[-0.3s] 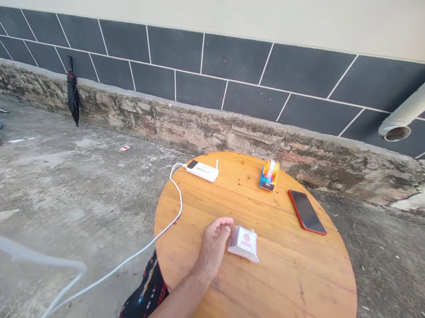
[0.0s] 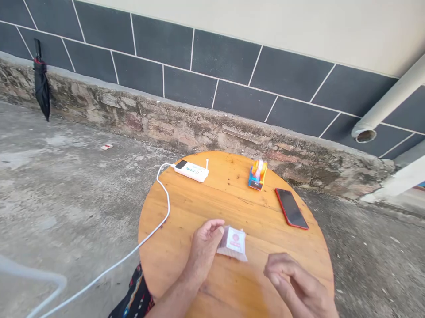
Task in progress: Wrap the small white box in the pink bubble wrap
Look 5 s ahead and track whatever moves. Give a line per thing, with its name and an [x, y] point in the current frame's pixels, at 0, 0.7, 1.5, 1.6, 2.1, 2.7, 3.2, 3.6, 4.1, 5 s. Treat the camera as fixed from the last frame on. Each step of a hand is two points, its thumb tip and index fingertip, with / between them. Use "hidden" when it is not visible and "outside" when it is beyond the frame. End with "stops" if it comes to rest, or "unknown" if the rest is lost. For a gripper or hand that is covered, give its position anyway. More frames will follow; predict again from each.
small white box with red logo: [234, 241] [235, 241] [235, 241] [234, 241] [235, 241] [235, 242] [236, 243] [237, 243] [239, 246] [239, 251]
pink bubble wrap sheet: [232, 244] [234, 243] [234, 244] [234, 244] [234, 244] [234, 245] [235, 245] [236, 244] [237, 245] [241, 239]
left hand: [226, 226]/[225, 223] [228, 232]/[230, 226] [227, 232]/[230, 226] [227, 232]/[230, 226] [226, 230]/[229, 226] [228, 234]/[230, 226] [230, 238]/[231, 226] [231, 240]/[232, 226] [234, 243]/[238, 229] [233, 265]/[242, 244]
right hand: [268, 264]/[268, 271] [241, 234]/[240, 233] [241, 230]/[238, 232] [240, 233]/[238, 233] [239, 231]/[237, 231] [240, 229]/[238, 233] [241, 226]/[240, 233] [243, 225]/[241, 232] [247, 224]/[244, 228] [252, 203]/[251, 211]

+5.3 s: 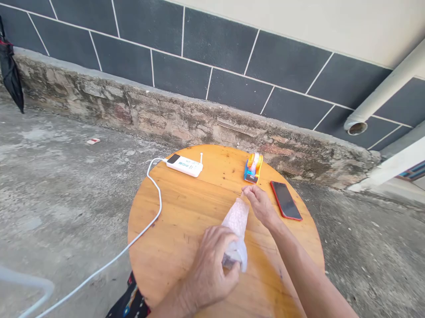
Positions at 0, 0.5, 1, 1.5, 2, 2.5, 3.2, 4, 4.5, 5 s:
small white box with red logo: [234, 254] [232, 250] [235, 249] [235, 251] [235, 250] [235, 250] [236, 246] [237, 238] stops
pink bubble wrap sheet: [236, 232] [236, 232] [237, 235] [240, 238] [243, 240] [243, 237] [241, 232] [238, 226] [243, 231] [236, 244]
left hand: [230, 264]/[242, 245] [231, 265]/[240, 246] [227, 241]/[232, 237] [233, 205]/[234, 202] [232, 201]/[233, 205] [233, 202]/[234, 203] [212, 208]/[213, 214] [207, 205]/[209, 201] [217, 245]/[227, 249] [212, 279]/[211, 290]
right hand: [246, 189]/[246, 197] [245, 187]/[243, 193] [236, 202]/[245, 206] [250, 207]/[249, 213] [257, 208]/[262, 220] [263, 211]/[264, 223] [265, 211]/[266, 223] [265, 210]/[261, 217] [265, 213]/[262, 218] [269, 212]/[266, 214]

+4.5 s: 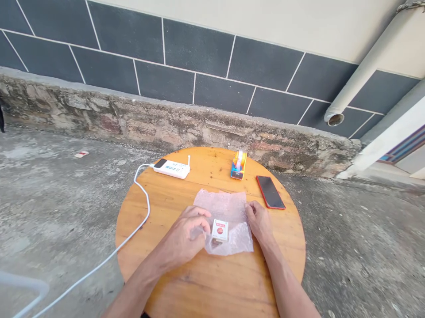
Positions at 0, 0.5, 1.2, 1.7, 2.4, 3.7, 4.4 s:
small white box with red logo: [220, 232] [220, 232] [220, 232] [220, 232] [236, 225] [217, 230] [216, 230]
pink bubble wrap sheet: [224, 223] [217, 235] [216, 244] [217, 244] [211, 240] stops
left hand: [198, 237]/[207, 239] [195, 269]/[194, 278] [200, 277]/[201, 288] [199, 267]/[206, 274] [198, 264]/[206, 266] [200, 262]/[207, 246] [201, 260]/[207, 248]
right hand: [248, 204]/[246, 210] [250, 204]/[249, 205] [247, 286]/[242, 294] [242, 259]/[236, 262] [238, 234]/[239, 212] [221, 239]/[216, 219] [219, 240]/[216, 219]

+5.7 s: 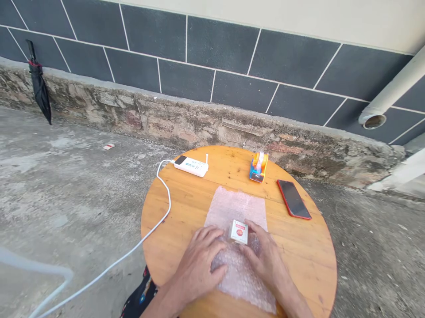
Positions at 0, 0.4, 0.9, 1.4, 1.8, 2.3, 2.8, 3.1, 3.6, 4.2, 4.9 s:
pink bubble wrap sheet: [238, 246] [238, 246] [241, 243] [240, 238] [238, 231] [237, 232] [234, 237] [234, 239] [231, 239] [233, 235] [244, 228]
left hand: [219, 265]/[228, 254] [219, 262]/[228, 252] [206, 243]/[214, 243] [221, 279]/[228, 255] [214, 256]/[222, 248] [210, 260]/[222, 262] [209, 270]/[222, 268] [207, 274]/[221, 272] [207, 277]/[219, 274] [214, 264]/[218, 267] [228, 232]/[227, 236]
right hand: [246, 244]/[246, 222] [259, 276]/[255, 266] [255, 298]/[242, 292] [260, 283]/[248, 281] [261, 269]/[253, 270] [251, 246]/[246, 226] [246, 245]/[240, 221] [245, 244]/[239, 222] [244, 243]/[238, 220] [247, 250]/[240, 226] [264, 237]/[261, 224]

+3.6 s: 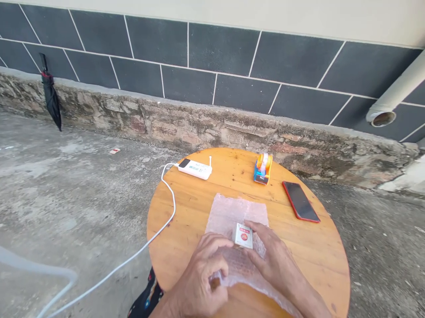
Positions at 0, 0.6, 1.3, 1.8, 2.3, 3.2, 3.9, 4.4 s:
small white box with red logo: [243, 237] [242, 243] [244, 243] [246, 249] [241, 250] [241, 255] stops
pink bubble wrap sheet: [238, 243] [239, 238] [247, 232] [247, 232] [242, 236] [243, 238] [245, 239] [250, 238]
left hand: [214, 282]/[226, 278] [222, 268]/[226, 271] [234, 235]/[233, 239] [234, 240]/[232, 244] [220, 244]/[220, 233] [205, 248]/[207, 239] [220, 245]/[211, 237] [230, 238]/[221, 247]
right hand: [252, 247]/[245, 223] [255, 254]/[247, 229] [272, 240]/[268, 227] [270, 266]/[260, 253] [247, 266]/[236, 258] [244, 266]/[236, 257] [239, 266]/[235, 257] [245, 268]/[237, 260]

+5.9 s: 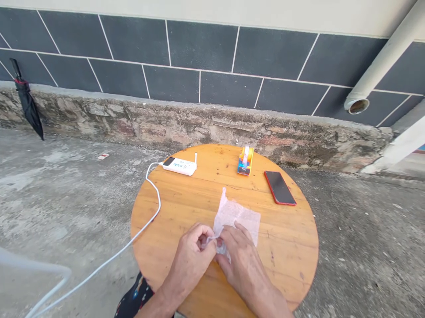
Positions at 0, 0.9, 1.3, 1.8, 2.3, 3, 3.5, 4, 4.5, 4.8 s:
pink bubble wrap sheet: [236, 225] [227, 225] [227, 223] [230, 224] [234, 223] [233, 226] [232, 226] [232, 236] stops
left hand: [211, 242]/[214, 242] [204, 224]/[203, 226] [205, 231]/[206, 234] [209, 227]/[205, 231] [212, 236]/[214, 238] [212, 250]/[222, 260] [216, 254]/[225, 262] [214, 254]/[223, 265] [213, 255]/[224, 262] [206, 260]/[223, 262]
right hand: [224, 251]/[217, 245] [224, 255]/[218, 237] [222, 254]/[214, 240] [222, 253]/[212, 240] [221, 252]/[215, 242] [226, 251]/[223, 219] [225, 251]/[220, 218] [259, 267]/[258, 260] [249, 260]/[256, 244] [246, 252]/[254, 241]

